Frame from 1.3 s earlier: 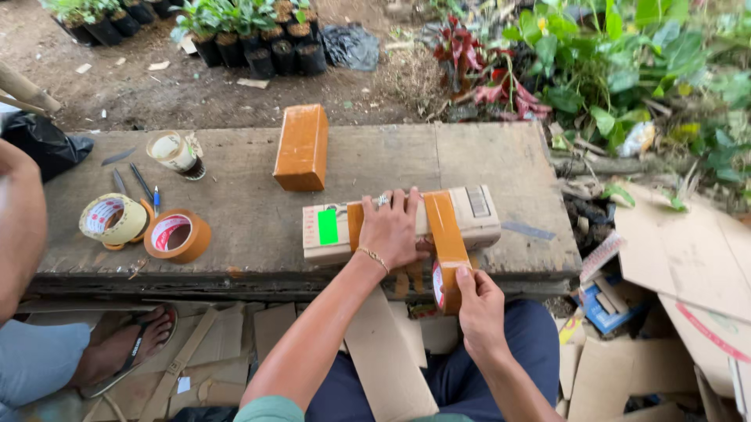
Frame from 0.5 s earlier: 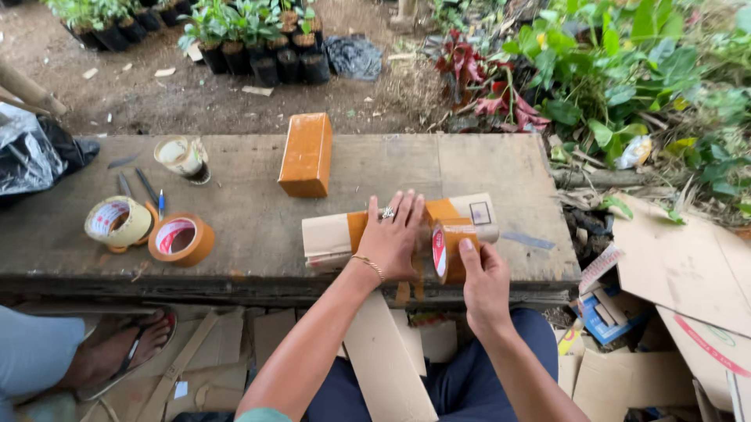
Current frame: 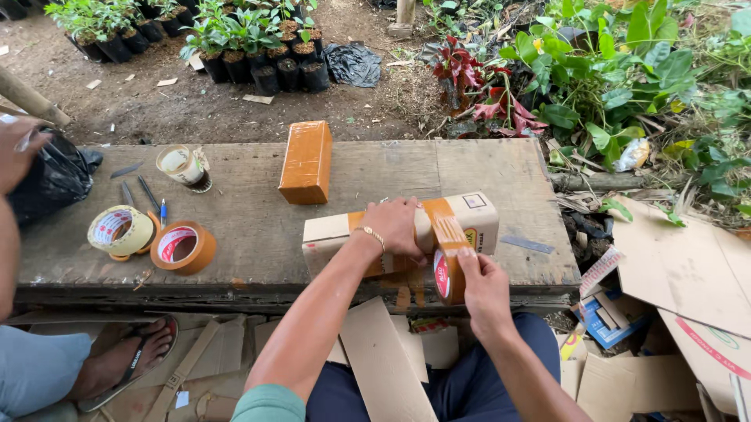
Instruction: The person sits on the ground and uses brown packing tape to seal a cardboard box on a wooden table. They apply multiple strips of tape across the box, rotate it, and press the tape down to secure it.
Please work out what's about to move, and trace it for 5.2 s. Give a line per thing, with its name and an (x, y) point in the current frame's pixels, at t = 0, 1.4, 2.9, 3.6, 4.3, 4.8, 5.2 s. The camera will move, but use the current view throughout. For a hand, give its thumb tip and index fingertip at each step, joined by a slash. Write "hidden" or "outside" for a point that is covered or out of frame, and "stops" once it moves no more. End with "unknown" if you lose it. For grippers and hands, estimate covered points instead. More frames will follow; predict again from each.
brown packing tape roll: (453, 274) (445, 226) (453, 285) (441, 308) (452, 312) stops
thin metal cutter blade: (526, 244) (526, 244) (526, 244) (526, 244) (526, 244) (517, 251) (491, 268)
left hand: (421, 267)/(412, 210) (414, 233)/(401, 191) (422, 263)/(420, 197) (418, 271)/(425, 198) (452, 282)/(453, 278) (456, 284)/(460, 286) (456, 284)/(457, 285)
right hand: (466, 252)/(453, 259) (461, 228)/(452, 229) (462, 260)/(448, 269) (444, 280)/(434, 292) (532, 252)/(537, 229) (524, 255)/(533, 250) (501, 265)/(491, 258)

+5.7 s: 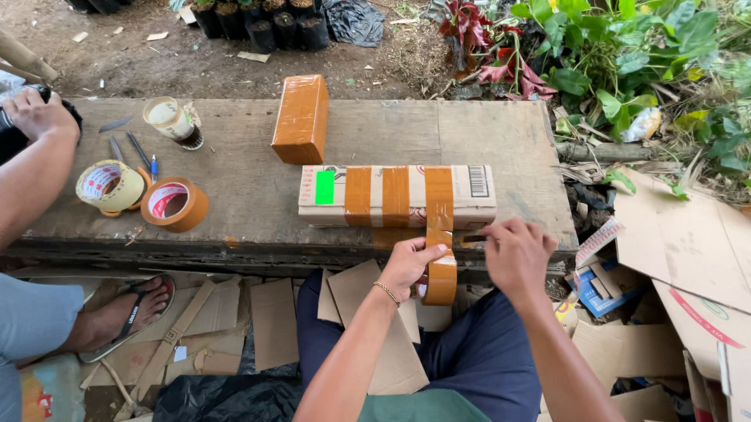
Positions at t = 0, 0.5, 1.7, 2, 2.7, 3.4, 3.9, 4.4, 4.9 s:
long cardboard box with tape bands: (397, 195) (397, 195) (404, 196) (440, 154) (437, 162) (444, 153) (438, 145) stops
brown packing tape roll: (438, 280) (440, 277) (417, 279) (384, 222) (328, 197) stops
thin metal cutter blade: (474, 238) (526, 219) stops
left hand: (444, 244)/(447, 247) (443, 246)/(447, 249) (423, 250)/(428, 248) (413, 221)/(405, 208) (399, 227)/(385, 196) (411, 262)/(406, 222) (424, 246)/(416, 229) (419, 242)/(416, 233) (428, 241)/(432, 237)
right hand: (491, 236)/(484, 231) (457, 200)/(478, 158) (451, 237)/(447, 167) (436, 209)/(482, 157) (474, 180)/(475, 181) (469, 241)/(474, 220) (446, 239)/(452, 229) (444, 231)/(449, 228) (444, 231)/(449, 230)

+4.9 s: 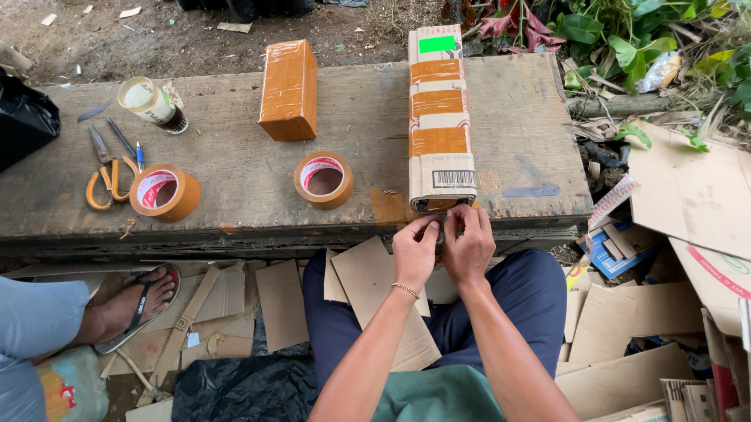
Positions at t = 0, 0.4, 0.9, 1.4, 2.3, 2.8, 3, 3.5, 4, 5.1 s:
long cardboard box with tape bands: (440, 118) (440, 118) (440, 118) (433, 123) (457, 124) (421, 126) (421, 125) (427, 126) (423, 116) (423, 116)
left hand: (434, 223)/(437, 218) (438, 221)/(442, 214) (425, 221)/(422, 213) (410, 234)/(398, 197) (415, 229)/(408, 187) (405, 235)/(400, 198) (402, 236)/(394, 195) (403, 234)/(397, 192) (415, 220)/(410, 212) (415, 208)/(415, 212)
right hand: (450, 213)/(455, 212) (449, 217)/(454, 216) (491, 202)/(508, 191) (460, 177)/(461, 160) (496, 196)/(490, 175) (469, 190)/(459, 172) (467, 191)/(455, 174) (472, 189)/(460, 174) (442, 216)/(445, 214) (440, 214)/(439, 209)

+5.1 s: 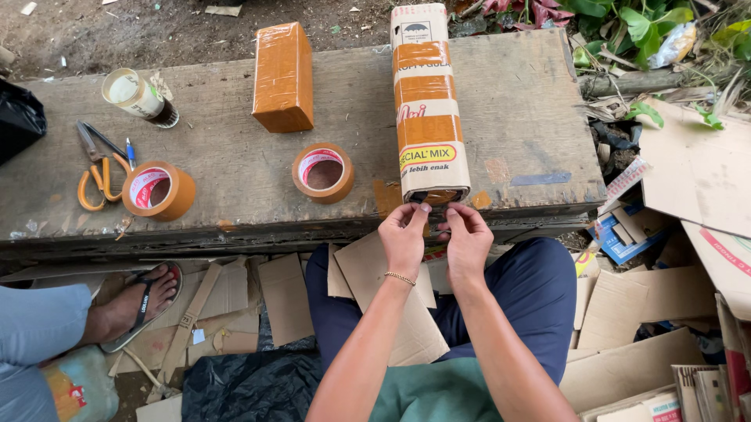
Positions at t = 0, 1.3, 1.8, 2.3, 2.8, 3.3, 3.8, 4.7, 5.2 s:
left hand: (425, 204)/(424, 209) (424, 212)/(422, 206) (424, 212)/(423, 207) (425, 213)/(427, 209) (414, 209)/(407, 193) (414, 212)/(408, 183) stops

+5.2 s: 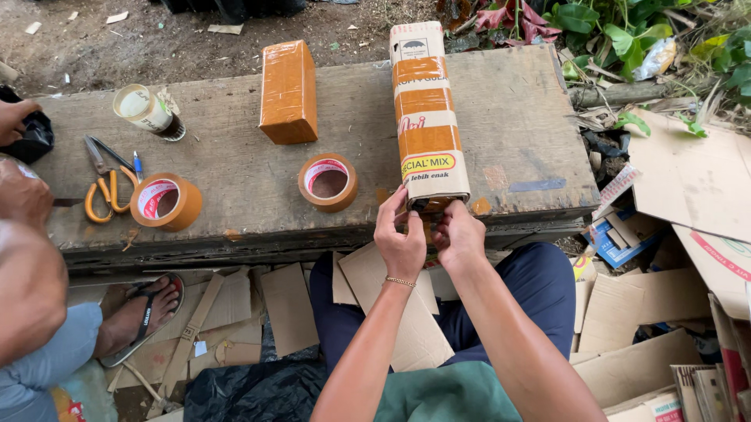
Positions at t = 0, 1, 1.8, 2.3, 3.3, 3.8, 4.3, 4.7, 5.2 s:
left hand: (413, 213)/(406, 190) (415, 225)/(411, 218) (438, 217)/(442, 214) (442, 208)/(443, 216) (445, 211)/(444, 220) (440, 217)/(440, 218) (439, 215)/(442, 220) (437, 217)/(441, 222) (436, 221)/(437, 229)
right hand: (449, 205)/(448, 211) (452, 207)/(453, 213) (448, 208)/(449, 213) (449, 209)/(453, 218) (448, 218)/(448, 223) (458, 212)/(472, 203) (450, 202)/(467, 170) (448, 201)/(465, 169) (455, 226)/(445, 230)

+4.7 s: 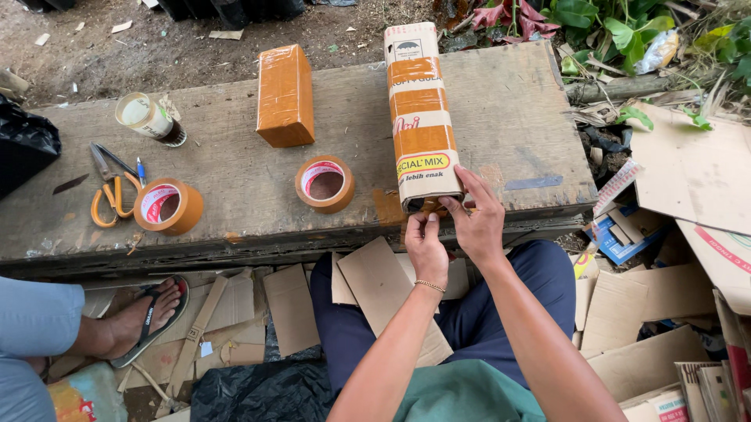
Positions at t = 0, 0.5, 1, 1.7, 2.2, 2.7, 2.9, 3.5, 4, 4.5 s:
left hand: (433, 214)/(436, 220) (432, 219)/(433, 227) (423, 219)/(422, 226) (426, 214)/(426, 221) (438, 202)/(396, 158) (442, 203)/(400, 162) (439, 204)/(399, 164) (393, 214)/(393, 207) (423, 222)/(417, 209) (417, 218)/(413, 208)
right hand: (441, 198)/(458, 166) (450, 224)/(441, 228) (440, 213)/(438, 216) (436, 207)/(435, 217) (434, 213)/(435, 226) (435, 231)/(434, 240) (436, 243)/(433, 252) (445, 244)/(442, 248) (460, 222)/(459, 221) (453, 223)/(451, 225)

